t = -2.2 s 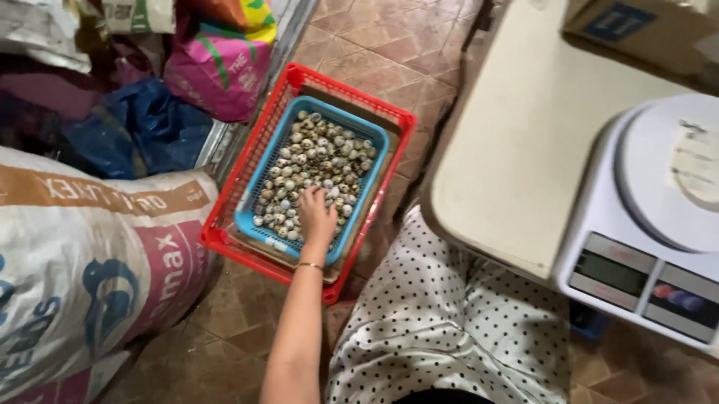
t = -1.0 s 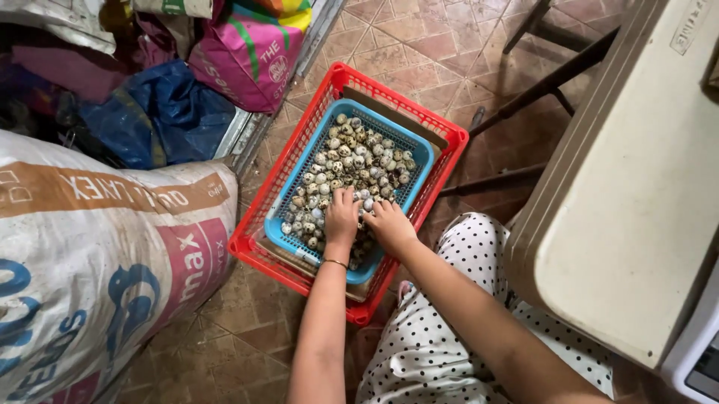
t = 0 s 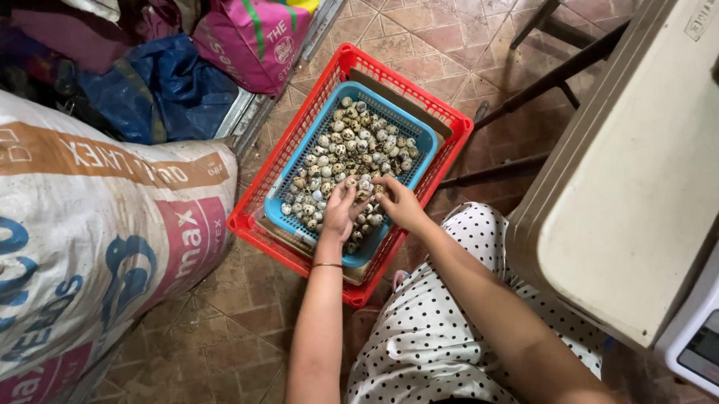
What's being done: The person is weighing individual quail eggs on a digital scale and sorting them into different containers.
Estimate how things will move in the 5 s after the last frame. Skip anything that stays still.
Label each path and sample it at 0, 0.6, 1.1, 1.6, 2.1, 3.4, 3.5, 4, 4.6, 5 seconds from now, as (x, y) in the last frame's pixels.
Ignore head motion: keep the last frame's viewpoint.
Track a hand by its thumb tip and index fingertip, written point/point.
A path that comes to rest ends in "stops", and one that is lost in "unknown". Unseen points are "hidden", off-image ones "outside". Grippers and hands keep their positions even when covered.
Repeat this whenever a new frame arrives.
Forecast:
left hand: (351, 185)/(352, 176) (360, 185)/(349, 173) (347, 185)/(340, 175) (341, 184)/(347, 172) (345, 187)/(332, 178) (344, 186)/(356, 189) (343, 187)/(354, 190) (350, 194)/(352, 182) (334, 177)/(358, 178) (331, 177)/(355, 178)

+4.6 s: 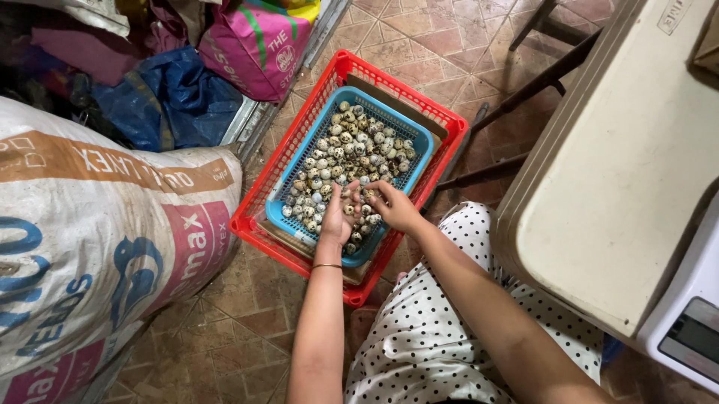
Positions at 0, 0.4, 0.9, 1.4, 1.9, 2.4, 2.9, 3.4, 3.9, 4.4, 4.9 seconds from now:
tan speckled quail egg: hidden (348, 202) (349, 200) (349, 206) (423, 333) outside outside outside outside stops
left hand: (332, 181)/(356, 182) (328, 182)/(353, 182) (328, 182)/(353, 182) (332, 188)/(351, 188) (336, 201)/(343, 194) (342, 209)/(350, 205) (353, 205)/(363, 202) (352, 206)/(355, 202) (350, 206)/(360, 202) (367, 205)/(370, 207) (387, 204)/(384, 203)
right hand: (373, 198)/(366, 186) (370, 201)/(366, 185) (373, 200)/(362, 187) (363, 206)/(354, 190) (422, 350)/(434, 337) outside outside outside outside outside outside

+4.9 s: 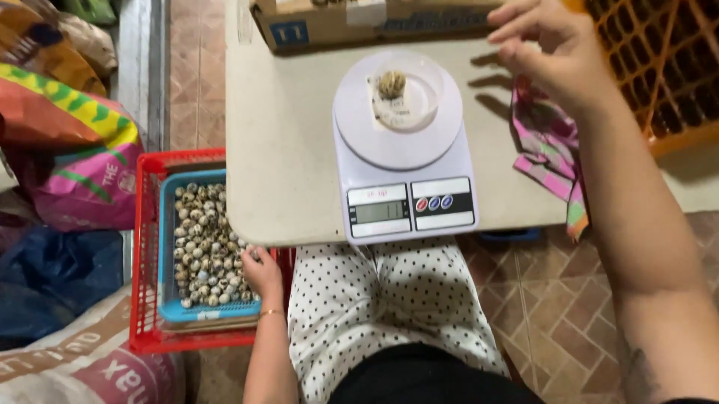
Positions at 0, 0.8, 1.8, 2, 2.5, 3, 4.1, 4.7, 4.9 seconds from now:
dark blotched quail egg: hidden hidden hidden hidden hidden hidden (262, 243) (425, 203) (447, 78)
cream quail egg with black spots: hidden hidden (231, 272) (225, 274) (220, 274) (223, 271) hidden hidden (282, 213)
left hand: (259, 249)/(260, 248) (205, 261)/(213, 251) (203, 259)/(214, 245) (195, 261)/(206, 246) (191, 258)/(201, 244) (194, 258)/(204, 243) (269, 243)/(275, 226) (405, 205)/(426, 197) (297, 221)/(300, 187)
right hand: (505, 50)/(500, 41) (482, 63)/(480, 48) (407, 94)/(404, 81) (407, 96)/(404, 83) (393, 101)/(395, 83) (392, 93)/(407, 77) (430, 138)/(422, 109) (430, 222)/(420, 188) (444, 93)/(445, 69)

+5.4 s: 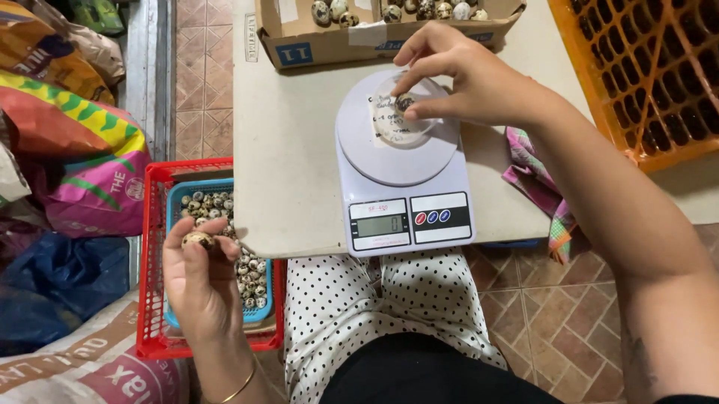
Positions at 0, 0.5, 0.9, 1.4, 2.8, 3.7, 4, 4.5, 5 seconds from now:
dark blotched quail egg: (404, 104) (401, 117) (418, 109) (418, 109) (417, 117) (358, 42) (341, 19) (363, 5) (363, 5)
cream quail egg with black spots: (198, 241) (207, 241) (210, 231) (231, 221) (236, 187) (237, 188) (236, 188) (238, 184) (260, 135)
left hand: (194, 247)/(186, 223) (200, 250)/(200, 228) (207, 243)/(199, 217) (233, 231)/(222, 206) (251, 189)/(226, 171) (252, 190)/(228, 172) (252, 192)/(228, 172) (254, 187)/(232, 168) (275, 145)/(264, 116)
right hand: (410, 119)/(401, 99) (408, 112)/(402, 92) (490, 55)/(483, 37) (478, 65)/(472, 53) (411, 123)/(407, 102) (352, 16)/outside (340, 26)/(346, 8) outside (522, 91)/(518, 83)

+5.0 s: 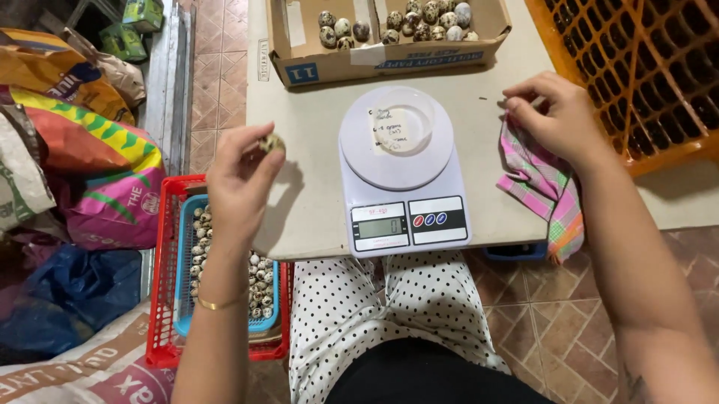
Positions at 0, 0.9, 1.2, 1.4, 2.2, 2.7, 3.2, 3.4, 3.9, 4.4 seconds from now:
cream quail egg with black spots: (270, 145) (399, 101) (408, 120) (406, 123) (393, 113) (393, 113) (393, 113) (393, 113) (406, 125) (426, 67)
left hand: (282, 153)/(273, 127) (395, 111)/(399, 93) (408, 127)/(410, 117) (405, 132)/(407, 120) (325, 83)/(328, 82) (302, 88)/(304, 88) (341, 82)/(339, 83) (372, 91)/(370, 91) (410, 114)/(398, 92) (425, 62)/(414, 50)
right hand: (512, 103)/(508, 96) (503, 108)/(503, 108) (502, 109)/(503, 109) (502, 110)/(502, 109) stops

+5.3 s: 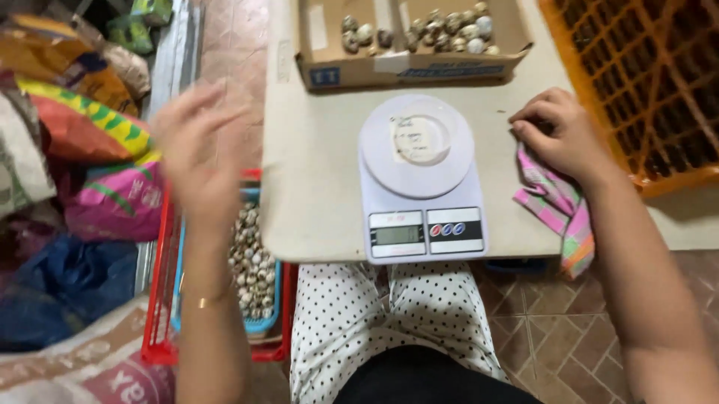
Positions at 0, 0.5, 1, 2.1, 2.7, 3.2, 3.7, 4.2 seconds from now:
left hand: (243, 132)/(246, 130) (238, 289)/(234, 285) (246, 284)/(238, 284) (227, 272)/(223, 264) (236, 261)/(222, 252) (239, 259)/(230, 254) (231, 253)/(228, 249) (220, 267)/(243, 258)
right hand: (515, 130)/(516, 126) (519, 116)/(516, 112) unknown

